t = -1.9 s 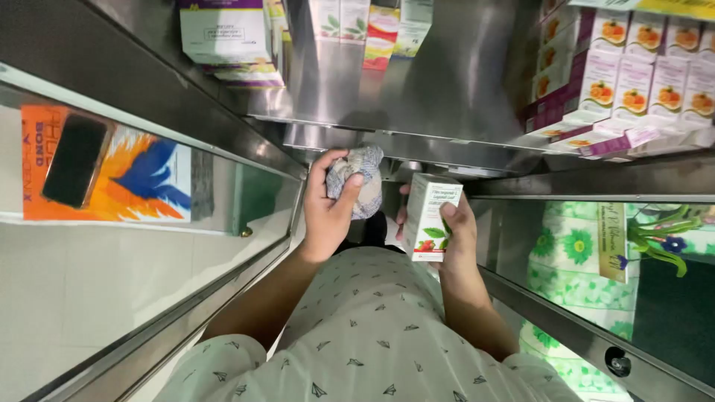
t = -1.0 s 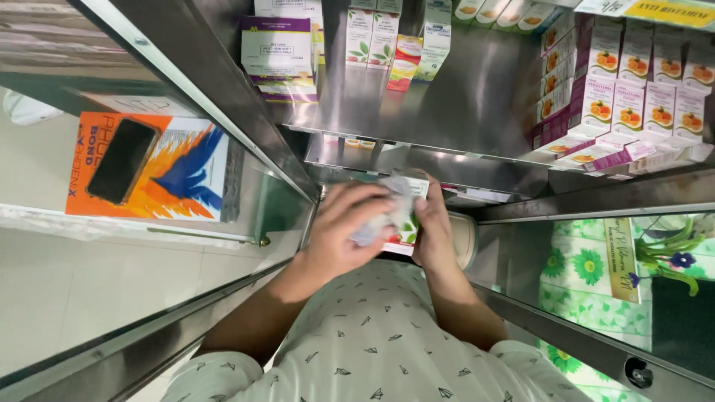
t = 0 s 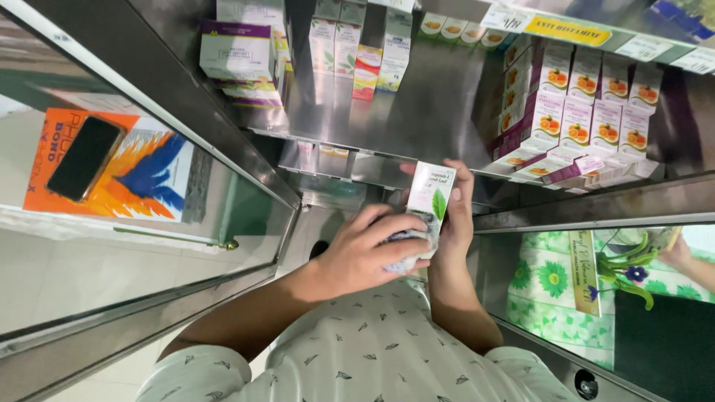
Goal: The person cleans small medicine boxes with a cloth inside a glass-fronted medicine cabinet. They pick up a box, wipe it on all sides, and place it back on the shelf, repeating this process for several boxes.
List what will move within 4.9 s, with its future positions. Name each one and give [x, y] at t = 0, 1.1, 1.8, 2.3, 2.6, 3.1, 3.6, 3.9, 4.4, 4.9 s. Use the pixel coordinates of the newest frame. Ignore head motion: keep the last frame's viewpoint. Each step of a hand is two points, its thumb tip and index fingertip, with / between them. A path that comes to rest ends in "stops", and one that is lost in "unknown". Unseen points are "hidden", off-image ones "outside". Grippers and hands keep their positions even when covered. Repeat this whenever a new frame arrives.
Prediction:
crumpled grey-blue cloth: [409, 241] [367, 205] [379, 212] [388, 203] [372, 206] [370, 212] [371, 203] [405, 225] [395, 228] [386, 227]
white medicine box with green leaves: [426, 208] [396, 207] [379, 202] [390, 201] [399, 205] [396, 207] [401, 207] [415, 196] [411, 193] [401, 198]
left hand: [428, 258]/[433, 243] [384, 222]/[389, 204] [393, 222]/[398, 211] [400, 209]/[407, 198] [385, 205]/[390, 199] [388, 215]/[389, 206] [390, 203]/[395, 196] [420, 231]/[425, 223] [408, 234]/[414, 226] [403, 234]/[406, 227]
right hand: [461, 191]/[451, 163] [430, 201]/[432, 173] [408, 187]/[401, 157] [414, 180]/[405, 156] [426, 181]/[417, 155] [430, 185]/[420, 157] [436, 190]/[431, 163] [448, 181]/[444, 151] [447, 182]/[446, 152] [437, 187]/[436, 155]

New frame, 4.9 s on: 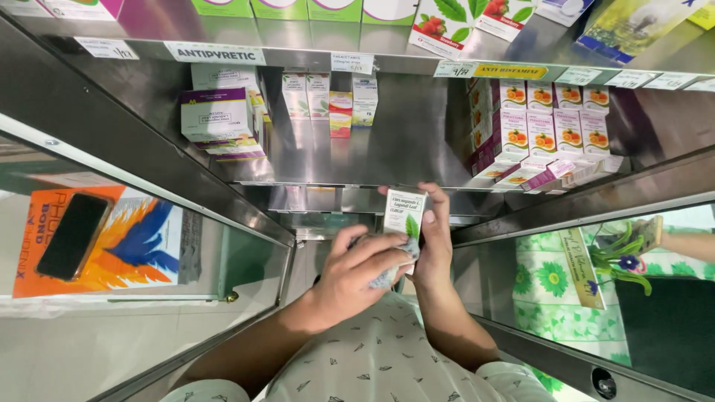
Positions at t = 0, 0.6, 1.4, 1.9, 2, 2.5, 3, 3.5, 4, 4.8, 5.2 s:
crumpled grey-blue cloth: [391, 259] [397, 264] [401, 243] [386, 232] [388, 229] [385, 224] [375, 227] [368, 259] [371, 251] [374, 222] [374, 236]
white medicine box with green leaves: [401, 229] [402, 242] [404, 238] [395, 249] [397, 246] [399, 235] [393, 238] [384, 246] [387, 231] [387, 205] [377, 228]
left hand: [408, 262]/[410, 256] [412, 269]/[414, 261] [414, 247]/[419, 241] [404, 237]/[402, 229] [404, 231]/[405, 224] [404, 224]/[403, 219] [396, 227]/[395, 222] [389, 262]/[382, 252] [388, 248]/[388, 243] [391, 220]/[392, 214] [384, 240]/[387, 232]
right hand: [432, 214]/[426, 183] [430, 227]/[419, 195] [441, 218]/[407, 186] [427, 228]/[408, 226] [424, 224]/[396, 213] [428, 216]/[400, 206] [415, 221]/[391, 205] [402, 227]/[361, 218] [414, 210]/[385, 213] [413, 187]/[390, 182] [393, 210]/[374, 197]

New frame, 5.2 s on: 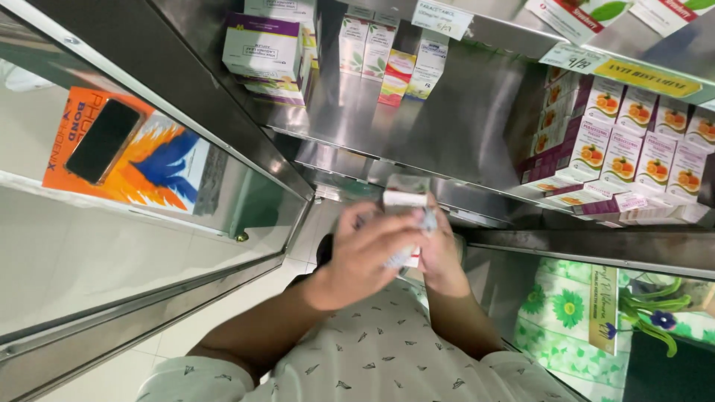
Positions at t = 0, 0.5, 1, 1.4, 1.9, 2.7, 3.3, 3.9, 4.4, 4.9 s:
crumpled grey-blue cloth: [408, 237] [405, 253] [422, 263] [414, 267] [378, 270] [387, 252] [406, 268] [415, 277] [385, 260] [399, 280]
white medicine box with green leaves: [406, 222] [427, 231] [433, 240] [427, 247] [420, 256] [430, 250] [449, 251] [446, 263] [427, 256] [435, 258]
left hand: [417, 243]/[426, 237] [428, 251]/[429, 240] [440, 273]/[449, 261] [416, 281]/[436, 270] [404, 278]/[407, 275] [413, 263]/[420, 255] [439, 279]/[449, 272] [439, 281]/[452, 274] [408, 265]/[423, 254] [422, 289]/[434, 280]
right hand: [429, 209]/[410, 189] [391, 254]/[406, 201] [404, 269]/[429, 217] [399, 260]/[423, 221] [382, 275]/[414, 227] [390, 251]/[426, 218] [400, 260]/[442, 221] [389, 238]/[420, 219] [390, 258]/[423, 222] [395, 288]/[423, 228]

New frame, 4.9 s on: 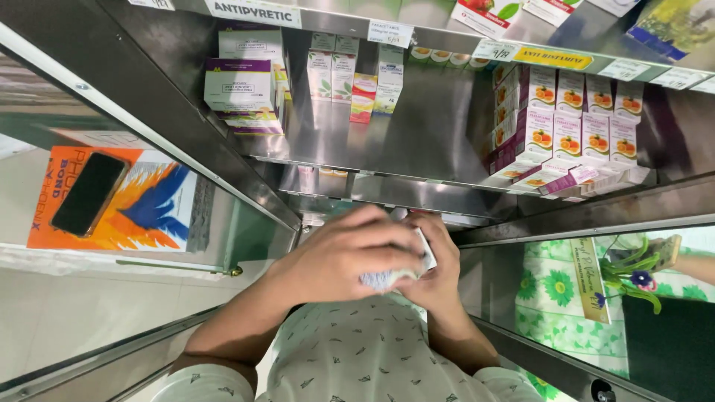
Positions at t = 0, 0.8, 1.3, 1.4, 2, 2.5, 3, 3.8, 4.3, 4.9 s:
crumpled grey-blue cloth: [388, 275] [395, 266] [379, 247] [362, 239] [394, 247] [404, 239] [381, 213] [380, 233] [381, 230] [383, 250]
white medicine box with green leaves: [420, 250] [421, 243] [391, 203] [400, 205] [416, 209] [417, 226] [389, 231] [391, 203] [396, 197] [412, 197]
left hand: [411, 280]/[419, 269] [422, 262]/[430, 251] [406, 236]/[412, 227] [388, 225]/[397, 218] [410, 240]/[425, 226] [424, 232]/[434, 224] [402, 207]/[407, 199] [395, 237]/[401, 222] [400, 226]/[399, 214] [396, 247]/[404, 234]
right hand: [387, 284]/[405, 225] [376, 265]/[391, 216] [355, 218]/[379, 176] [362, 217]/[389, 175] [386, 228]/[403, 178] [448, 205]/[398, 178] [425, 200]/[389, 207] [407, 191]/[377, 186] [420, 188]/[394, 180] [445, 185]/[408, 177]

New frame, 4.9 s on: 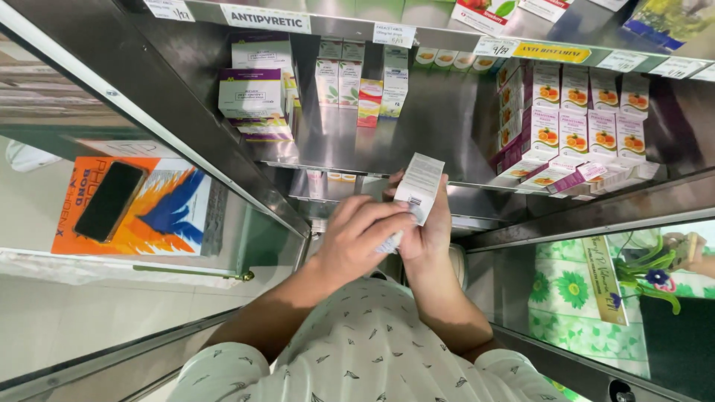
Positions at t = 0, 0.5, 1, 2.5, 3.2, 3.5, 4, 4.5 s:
crumpled grey-blue cloth: [391, 232] [382, 230] [380, 222] [407, 242] [367, 239] [364, 213] [330, 175] [327, 131]
white medicine box with green leaves: [418, 189] [415, 188] [403, 195] [421, 192] [436, 199] [384, 205] [344, 139] [335, 96]
left hand: [403, 228]/[411, 216] [396, 220]/[402, 210] [396, 217]/[400, 202] [426, 239]/[430, 226] [397, 227]/[397, 225] [384, 201]/[388, 195] [347, 173]/[329, 154] [338, 129]/[328, 115]
right hand: [449, 176]/[414, 169] [452, 172]/[416, 171] [437, 184]/[407, 179] [457, 176]/[416, 173] [445, 198]/[439, 165] [422, 201]/[402, 176] [351, 163]/[371, 136] [344, 120]/[355, 101]

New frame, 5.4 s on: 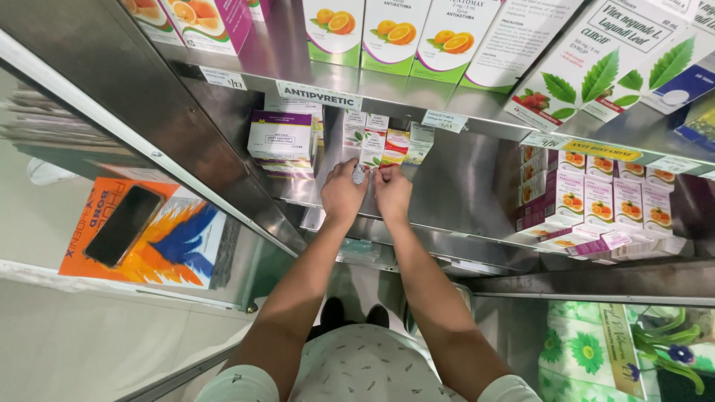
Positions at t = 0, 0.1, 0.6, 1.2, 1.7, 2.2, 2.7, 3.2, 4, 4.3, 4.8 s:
crumpled grey-blue cloth: [359, 174] [359, 174] [351, 177] [447, 213] [535, 134] [527, 150] [444, 294] [422, 337] [451, 320] [436, 288] [436, 295]
white medicine box with green leaves: [574, 69] [574, 69] [574, 69] [574, 69] [539, 64] [540, 77] [515, 254] [426, 280] [445, 289] [433, 288] [430, 292]
left hand: [367, 175]/[357, 162] [367, 174]/[357, 161] [362, 177]/[348, 165] [477, 218]/[478, 173] [562, 144]/[599, 64] [566, 147]/[583, 91] [469, 309]/[458, 254] [442, 336]/[443, 321] [465, 326]/[477, 315] [447, 292]/[459, 282] [456, 298]/[466, 289]
right hand: [375, 173]/[380, 175] [376, 171]/[379, 174] [378, 183]/[381, 186] [567, 223]/[587, 221] [583, 107]/outside [574, 117]/[705, 59] [525, 331]/[638, 272] [464, 294]/[453, 244] [491, 298]/[463, 252] [484, 294]/[461, 251] [485, 298]/[452, 256]

